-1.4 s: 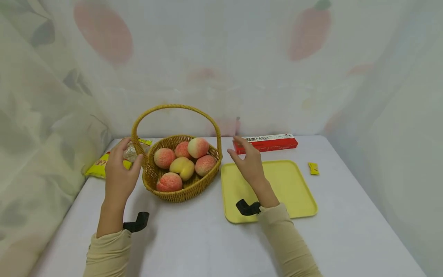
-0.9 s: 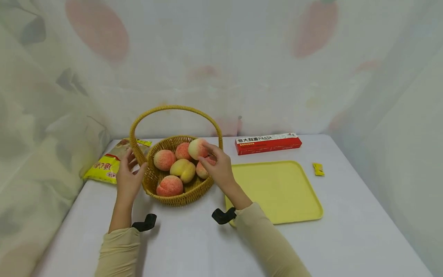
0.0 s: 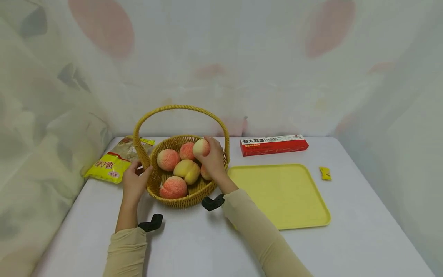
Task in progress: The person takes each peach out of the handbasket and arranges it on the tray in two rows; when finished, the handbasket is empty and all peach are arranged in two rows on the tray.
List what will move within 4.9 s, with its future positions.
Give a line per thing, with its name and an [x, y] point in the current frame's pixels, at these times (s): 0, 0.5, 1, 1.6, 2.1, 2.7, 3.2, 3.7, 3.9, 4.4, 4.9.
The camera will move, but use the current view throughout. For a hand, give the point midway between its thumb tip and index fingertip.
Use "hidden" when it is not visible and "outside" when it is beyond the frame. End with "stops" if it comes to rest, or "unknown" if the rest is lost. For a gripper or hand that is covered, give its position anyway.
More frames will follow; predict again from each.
pink and cream peach: [202, 148] [201, 149] [202, 160] [228, 169] [242, 167] [242, 167] [238, 172] stops
right hand: [194, 145] [193, 146] [193, 157] [222, 168] [235, 165] [234, 166] [229, 169] [233, 163] [227, 162] [173, 180] [162, 189]

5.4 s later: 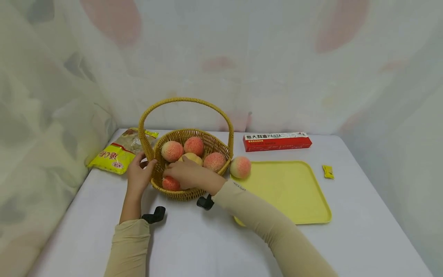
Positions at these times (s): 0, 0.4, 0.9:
pink and cream peach: [172, 182] [171, 175] [201, 164]
right hand: [165, 181] [163, 176] [197, 165]

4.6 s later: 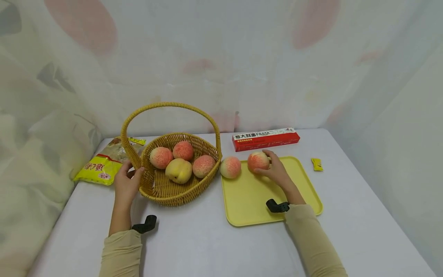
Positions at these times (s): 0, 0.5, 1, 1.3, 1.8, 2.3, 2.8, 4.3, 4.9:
pink and cream peach: [259, 162] [252, 164] [256, 164] [268, 163] [266, 164] [265, 165] [267, 168] stops
yellow peach: [179, 171] [179, 171] [179, 171] [179, 171] [179, 171] [179, 171] [179, 171] [173, 173] [169, 164]
right hand: [254, 160] [248, 162] [251, 162] [263, 163] [258, 161] [257, 160] [235, 153] [164, 173] [160, 162]

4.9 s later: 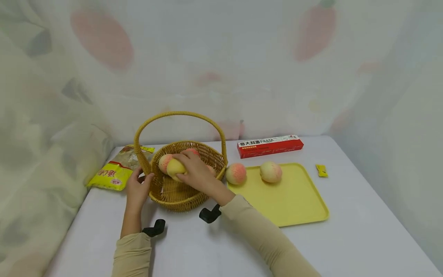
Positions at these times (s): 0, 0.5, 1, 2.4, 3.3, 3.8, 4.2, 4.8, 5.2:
yellow peach: [177, 168] [218, 161] [292, 154] [296, 165] stops
pink and cream peach: [210, 172] [210, 172] [210, 172] [210, 172] [210, 172] [210, 172] [210, 172] [200, 177] [198, 177]
right hand: [169, 166] [212, 156] [289, 148] [299, 157] [295, 142] [226, 154] [188, 166] [190, 176] [190, 176]

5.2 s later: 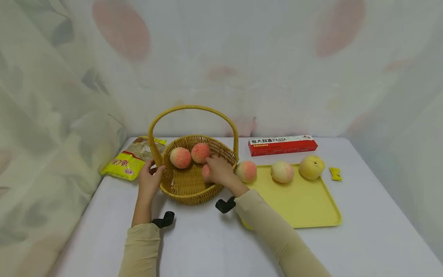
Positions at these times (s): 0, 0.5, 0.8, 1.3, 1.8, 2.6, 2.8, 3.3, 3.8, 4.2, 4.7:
pink and cream peach: [210, 173] [209, 164] [228, 173] [251, 203] [252, 213] [257, 214] stops
right hand: [200, 171] [197, 162] [217, 172] [239, 202] [241, 214] [241, 211] [234, 199] [196, 171] [168, 145] [169, 153] [168, 155]

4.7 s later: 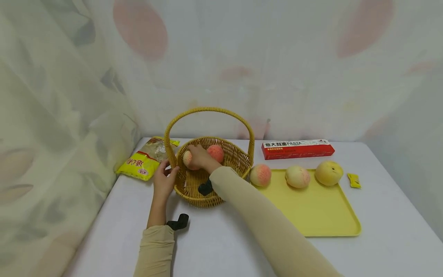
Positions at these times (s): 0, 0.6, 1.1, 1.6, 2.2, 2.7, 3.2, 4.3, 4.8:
pink and cream peach: [192, 159] [194, 157] [264, 177] [307, 205] [310, 217] [312, 219] [315, 218] [321, 218] [321, 218]
right hand: [181, 156] [185, 157] [255, 176] [300, 204] [302, 215] [304, 216] [306, 214] [225, 153] [199, 142]

